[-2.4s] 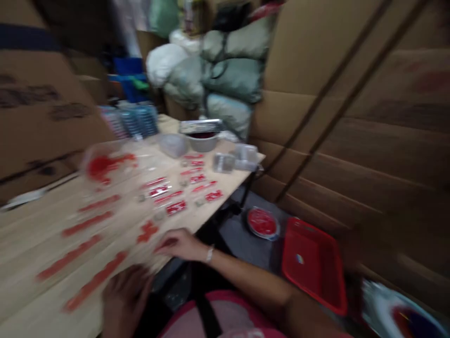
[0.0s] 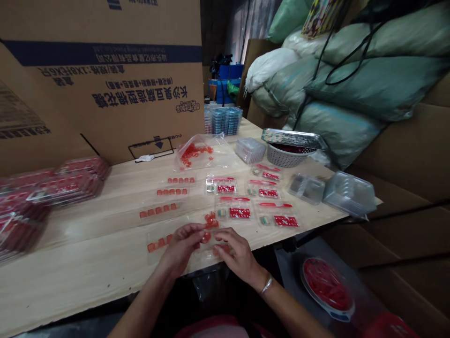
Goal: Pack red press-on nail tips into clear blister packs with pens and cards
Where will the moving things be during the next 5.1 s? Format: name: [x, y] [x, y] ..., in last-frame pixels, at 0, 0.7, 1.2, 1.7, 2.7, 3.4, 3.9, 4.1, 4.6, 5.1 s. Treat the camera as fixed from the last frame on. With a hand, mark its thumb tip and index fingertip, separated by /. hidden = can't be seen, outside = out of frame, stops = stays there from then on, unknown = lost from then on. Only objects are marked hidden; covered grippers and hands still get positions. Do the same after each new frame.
clear blister strip of red tips: [210, 252] [214, 252] [204, 260] [203, 256] [214, 247] stops
small red nail tip: [206, 236] [209, 282] [207, 257] hidden hidden hidden hidden hidden hidden hidden
small red nail tip: hidden hidden hidden [208, 221] [206, 262] [207, 282] [208, 290] [207, 283] [205, 293] [206, 297]
left hand: [205, 230]/[205, 229] [212, 282]/[216, 286] [200, 267]/[204, 259] [205, 227]/[208, 228] [207, 261]/[206, 265] [205, 284]/[208, 280] [204, 293]/[215, 292] [201, 288]/[208, 281] [207, 299]/[215, 292] [207, 305]/[207, 294]
right hand: [218, 246]/[211, 240] [208, 280]/[211, 285] [211, 260]/[209, 267] [209, 258]/[204, 259] [203, 268]/[203, 272] [207, 289]/[208, 296] [213, 294]/[210, 302] [211, 289]/[210, 298] [210, 298]/[209, 306] [206, 300]/[212, 303]

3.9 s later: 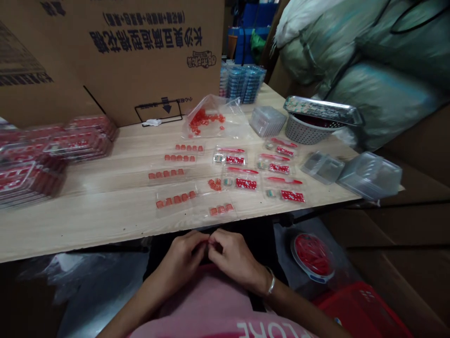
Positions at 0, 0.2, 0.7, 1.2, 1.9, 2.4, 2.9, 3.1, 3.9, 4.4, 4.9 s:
clear blister strip of red tips: [217, 209] [217, 209] [217, 209] [217, 209] [217, 209] [217, 209] [217, 209] [217, 209] [217, 209] [201, 219] [204, 213]
small red nail tip: [209, 241] [209, 236] [206, 243] [207, 246] [208, 244] [206, 241] [207, 232] [209, 232] [204, 234] [200, 216] hidden
left hand: [205, 243]/[215, 244] [203, 239]/[210, 235] [208, 248]/[215, 243] [207, 251]/[208, 244] [202, 246]/[209, 246] [198, 237]/[204, 239] [204, 234]/[211, 234] [205, 234]/[210, 235] [202, 234]/[204, 237] [196, 223]/[200, 215] [196, 219]/[202, 214]
right hand: [213, 245]/[210, 250] [212, 241]/[210, 248] [211, 247]/[209, 253] [207, 248]/[212, 251] [213, 250]/[213, 252] [211, 241]/[210, 243] [209, 238]/[211, 239] [214, 233]/[213, 237] [203, 238]/[207, 235] [203, 217]/[205, 220] [209, 209]/[206, 205]

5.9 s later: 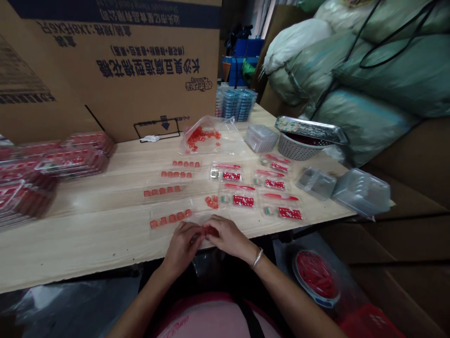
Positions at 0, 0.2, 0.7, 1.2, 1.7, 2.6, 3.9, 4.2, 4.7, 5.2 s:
clear blister strip of red tips: [205, 235] [205, 232] [212, 229] [218, 228] [218, 228] [197, 236] [212, 232] [199, 235] [203, 242] [202, 252]
small red nail tip: hidden hidden [215, 194] [202, 242] [200, 248] [192, 236] hidden hidden hidden hidden
left hand: [203, 233]/[207, 232] [202, 234]/[205, 231] [200, 234]/[204, 235] [201, 248]/[202, 242] [201, 251]/[199, 248] [187, 242]/[190, 235] [191, 241]/[195, 237] [190, 240]/[195, 237] [186, 253]/[185, 236] [194, 272]/[192, 246]
right hand: [208, 235]/[203, 233] [207, 235]/[204, 236] [217, 195]/[214, 197] [209, 242]/[202, 245] [202, 257]/[199, 252] [200, 241]/[197, 245] [212, 158]/[205, 149] [204, 238]/[197, 234] [236, 217]/[231, 206] [225, 264]/[212, 251]

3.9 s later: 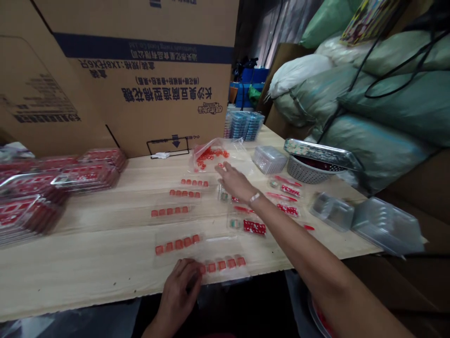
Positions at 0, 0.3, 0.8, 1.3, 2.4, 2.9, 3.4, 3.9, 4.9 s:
clear blister strip of red tips: [221, 265] [207, 267] [213, 277] [212, 289] [238, 215] [236, 216] [237, 216] [231, 229] [174, 233]
clear blister strip of red tips: [177, 244] [177, 244] [177, 244] [177, 244] [177, 244] [177, 244] [177, 244] [188, 240] [125, 275]
blister tray with red pen and card: [247, 223] [247, 223] [247, 223] [247, 223] [247, 223] [247, 223] [245, 226] [238, 239] [177, 242]
left hand: [198, 275]/[204, 270] [198, 273]/[203, 270] [193, 290]/[193, 269] [201, 315]/[200, 282] [224, 215]/[224, 215] [224, 218]/[223, 219] [221, 215]/[221, 213] [183, 241]/[180, 232] unknown
right hand: [223, 182]/[216, 172] [212, 271]/[205, 266] [248, 248]/[241, 233] [237, 308]/[222, 290] [252, 214]/[249, 213] [246, 210]/[246, 211] [246, 247]/[235, 212] [241, 265]/[232, 222] [222, 211]/[225, 198]

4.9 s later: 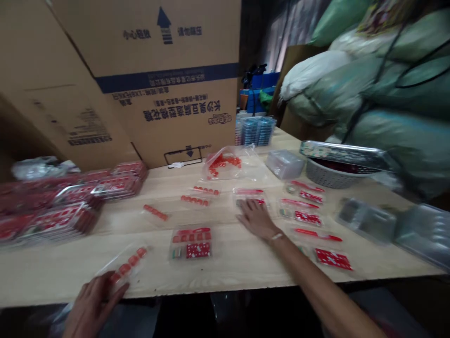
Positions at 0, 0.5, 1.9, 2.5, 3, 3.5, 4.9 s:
clear blister strip of red tips: [145, 272] [119, 285] [245, 280] [248, 271] [242, 212] [239, 219] [138, 252]
blister tray with red pen and card: [250, 200] [240, 228] [245, 223] [245, 223] [245, 223] [241, 228] [143, 261]
blister tray with red pen and card: [324, 252] [324, 252] [324, 252] [324, 252] [324, 252] [324, 252] [219, 235]
right hand: [235, 218]/[237, 204] [215, 264]/[207, 243] [259, 259]/[252, 247] [273, 276]/[257, 258] [254, 212]/[253, 204] [250, 245]/[244, 213] [208, 232]/[208, 225]

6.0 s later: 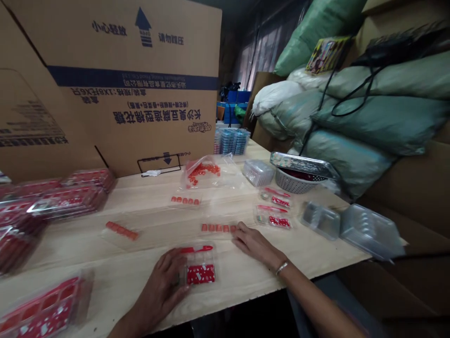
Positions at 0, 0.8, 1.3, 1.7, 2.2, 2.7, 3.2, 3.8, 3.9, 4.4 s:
clear blister strip of red tips: [122, 230] [122, 230] [122, 230] [122, 230] [122, 230] [122, 230] [121, 231] [222, 244] [225, 248] [224, 256]
clear blister strip of red tips: [220, 228] [255, 267] [254, 270] [240, 283] [196, 255] [189, 253] [134, 264] stops
blister tray with red pen and card: [196, 268] [197, 270] [197, 270] [197, 270] [197, 270] [191, 270] [133, 276] stops
blister tray with red pen and card: [274, 218] [274, 218] [274, 218] [274, 218] [274, 218] [274, 218] [263, 231] [268, 248] [274, 251] [275, 246]
left hand: [185, 283]/[190, 262] [238, 270]/[234, 255] [249, 290]/[241, 276] [227, 297]/[223, 280] [171, 269]/[174, 272] [192, 291]/[191, 261] [133, 239]/[130, 241] [232, 255]/[238, 262] [235, 261]/[241, 265] [210, 319]/[210, 280]
right hand: [236, 240]/[235, 242] [286, 298]/[283, 301] [255, 288]/[249, 291] [284, 307]/[265, 287] [220, 260]/[215, 241] [207, 255]/[201, 243] [262, 247]/[252, 236] [273, 288]/[270, 260] [283, 292]/[276, 264] [241, 311]/[231, 275]

